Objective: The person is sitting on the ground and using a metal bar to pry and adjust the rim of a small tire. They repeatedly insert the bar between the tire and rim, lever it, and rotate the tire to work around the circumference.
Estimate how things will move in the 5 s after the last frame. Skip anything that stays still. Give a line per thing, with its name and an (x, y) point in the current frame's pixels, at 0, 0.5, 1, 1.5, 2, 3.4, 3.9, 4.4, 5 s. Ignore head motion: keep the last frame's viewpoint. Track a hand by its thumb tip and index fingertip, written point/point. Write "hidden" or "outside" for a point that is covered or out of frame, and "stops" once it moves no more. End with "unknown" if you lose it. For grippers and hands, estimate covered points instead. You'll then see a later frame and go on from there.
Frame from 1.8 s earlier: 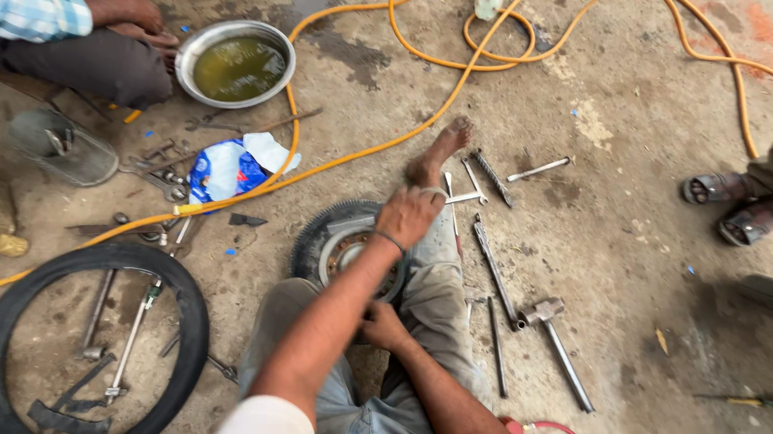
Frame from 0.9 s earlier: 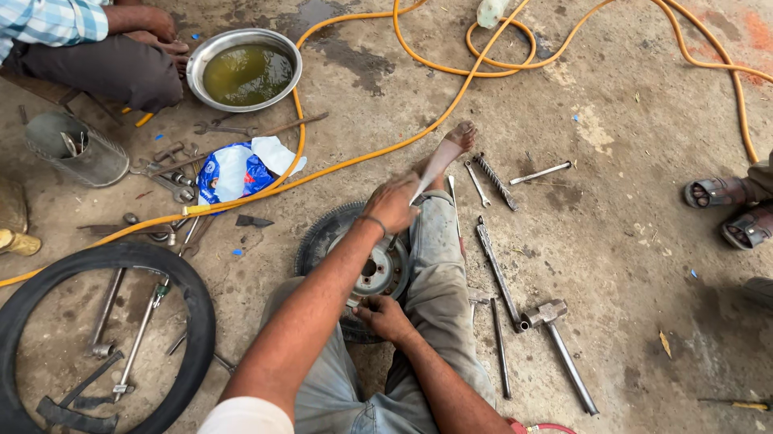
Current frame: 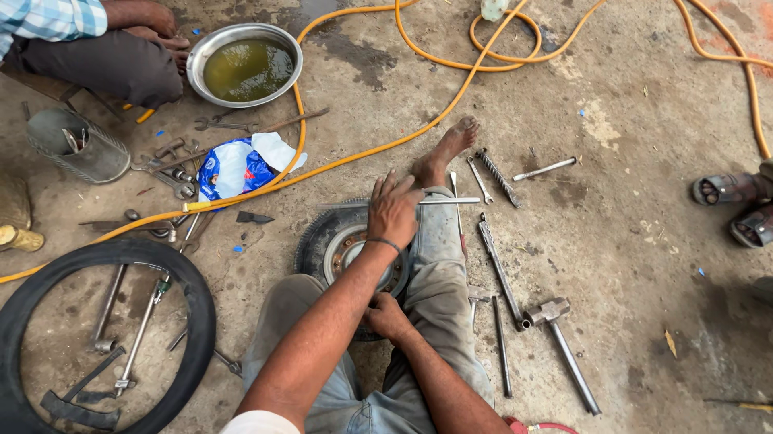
large T-handle socket wrench: (405, 201) (387, 209) (396, 193) (415, 218) (398, 220) (423, 210) (418, 220) (391, 203) (405, 194)
left hand: (409, 208)/(422, 194) (408, 195)/(382, 161) (405, 195)/(412, 173) (424, 197)/(406, 148) (433, 213)/(416, 205) (446, 200)/(437, 190) (433, 216)/(430, 174) (423, 183)/(400, 163) (415, 196)/(428, 169)

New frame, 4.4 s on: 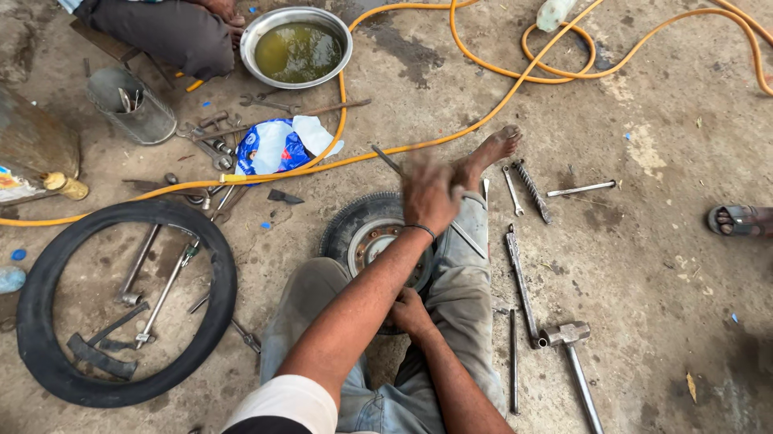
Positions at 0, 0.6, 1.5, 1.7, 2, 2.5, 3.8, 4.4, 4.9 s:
large T-handle socket wrench: (429, 201) (442, 196) (444, 215) (443, 212) (437, 203) (426, 194) (460, 212) (437, 205) (429, 202)
left hand: (463, 187)/(444, 163) (452, 199)/(469, 174) (456, 219)/(473, 178) (476, 221)/(462, 179) (466, 187)/(463, 181) (434, 182)/(414, 148) (481, 210)/(468, 198) (470, 212)/(472, 188) (448, 188)/(417, 147)

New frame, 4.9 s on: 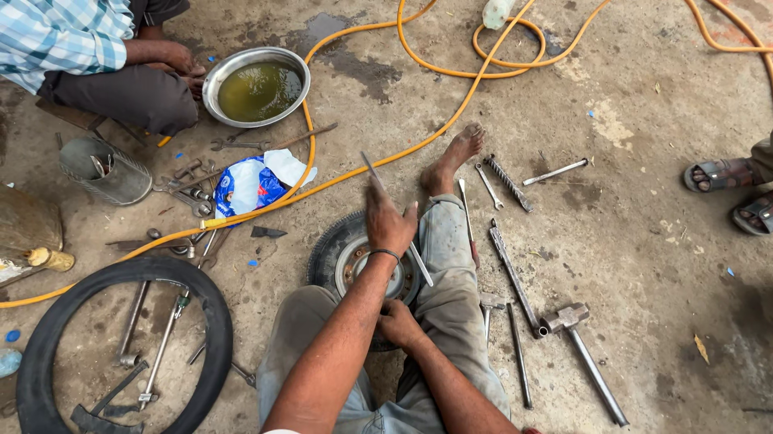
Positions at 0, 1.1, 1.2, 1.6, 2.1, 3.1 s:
large T-handle socket wrench: (397, 219) (418, 223) (426, 224) (420, 223) (412, 226) (395, 225)
left hand: (414, 202)/(376, 170) (425, 201)/(422, 177) (433, 212)/(437, 170) (426, 209)/(412, 179) (411, 231)/(422, 205) (397, 171)/(384, 150)
right hand: (368, 314)/(368, 313) (367, 317)/(368, 311) (369, 321)/(370, 323) (367, 316)/(366, 317) (416, 283)/(411, 285) (415, 272)/(425, 287)

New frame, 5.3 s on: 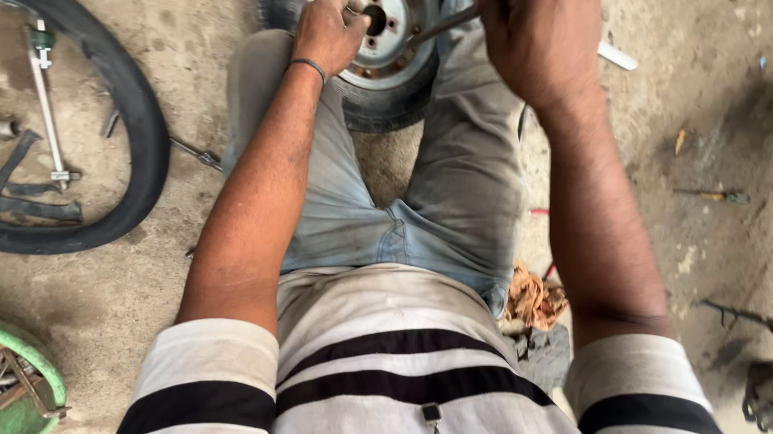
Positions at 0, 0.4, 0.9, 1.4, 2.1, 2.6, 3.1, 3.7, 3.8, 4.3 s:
large T-handle socket wrench: (495, 10) (466, 41) (483, 31) (609, 86) (525, 194) (521, 202) stops
small tire on metal rim: (368, 30) (359, 41) (359, 42) (376, 30) (333, 11) (349, 45) (356, 22) (358, 28) (355, 26) (350, 40)
left hand: (362, 23)/(354, 14) (357, 56)/(352, 42) (352, 66)/(352, 53) (356, 31)/(349, 19) (345, 65)/(346, 61) (370, 83)/(382, 77) (398, 55)/(398, 63) (404, 64)/(407, 60) (404, 64)/(408, 58) (205, 74)/(198, 61)
right hand: (491, 6)/(504, 4) (462, 45)/(482, 59) (468, 28)/(488, 48) (620, 72)/(604, 84) (521, 188)/(512, 189) (504, 135)/(506, 127) (470, 108)/(487, 106) (481, 103)/(498, 109) (483, 103)/(499, 110) (475, 95)/(491, 103)

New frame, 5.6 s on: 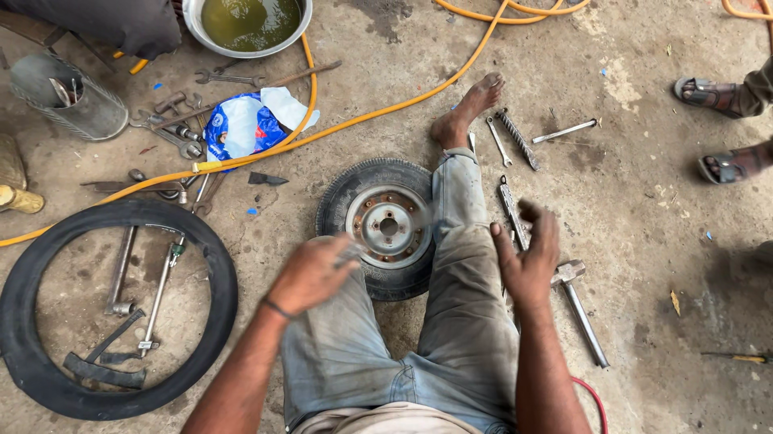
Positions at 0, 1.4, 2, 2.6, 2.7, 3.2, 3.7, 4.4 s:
small T-handle socket wrench: (345, 254) (447, 191) (415, 210) (442, 225) (439, 221) (405, 208) (381, 201) (414, 217)
small tire on metal rim: (386, 228) (392, 199) (390, 214) stops
left hand: (354, 264)/(348, 253) (365, 193)/(350, 175) (421, 209)/(402, 194) (455, 246)/(441, 229) (444, 227)/(429, 207) (421, 217)/(423, 204) (405, 199)/(374, 173) (443, 222)/(432, 215)
right hand: (495, 227)/(517, 214) (443, 206)/(461, 216) (434, 212)/(418, 229) (466, 213)/(467, 216) (466, 213)/(467, 216) (468, 206)/(467, 210) (464, 202)/(463, 205) (470, 206)/(470, 209)

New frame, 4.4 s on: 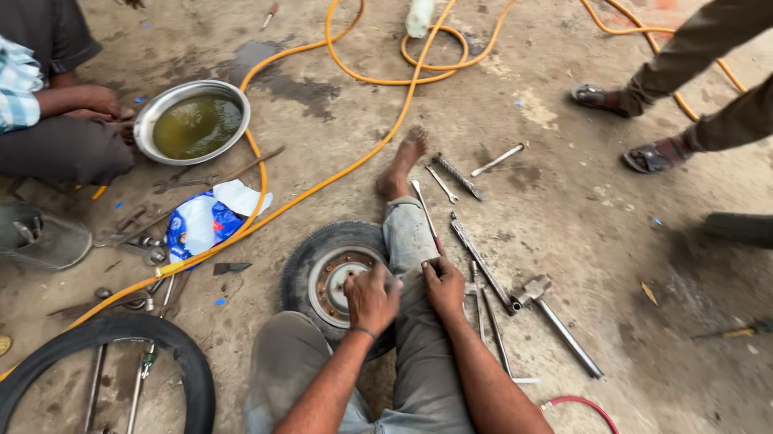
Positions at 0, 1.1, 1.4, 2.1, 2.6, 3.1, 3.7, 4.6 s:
small T-handle socket wrench: (377, 287) (385, 299) (354, 288) (376, 275) (375, 284) (383, 281) (380, 284) (369, 281)
left hand: (401, 286)/(391, 282) (408, 306)/(400, 297) (377, 280)/(344, 259) (386, 288)/(382, 263) (418, 297)/(392, 260) (401, 275)/(393, 273) (396, 278)/(349, 263) (373, 272)/(370, 280)
right hand: (425, 266)/(427, 268) (429, 268)/(431, 272) (425, 268)/(427, 272) (375, 291)/(376, 281) (376, 259)/(382, 234) (420, 276)/(435, 261) (493, 237)/(515, 220) (384, 287)/(386, 286)

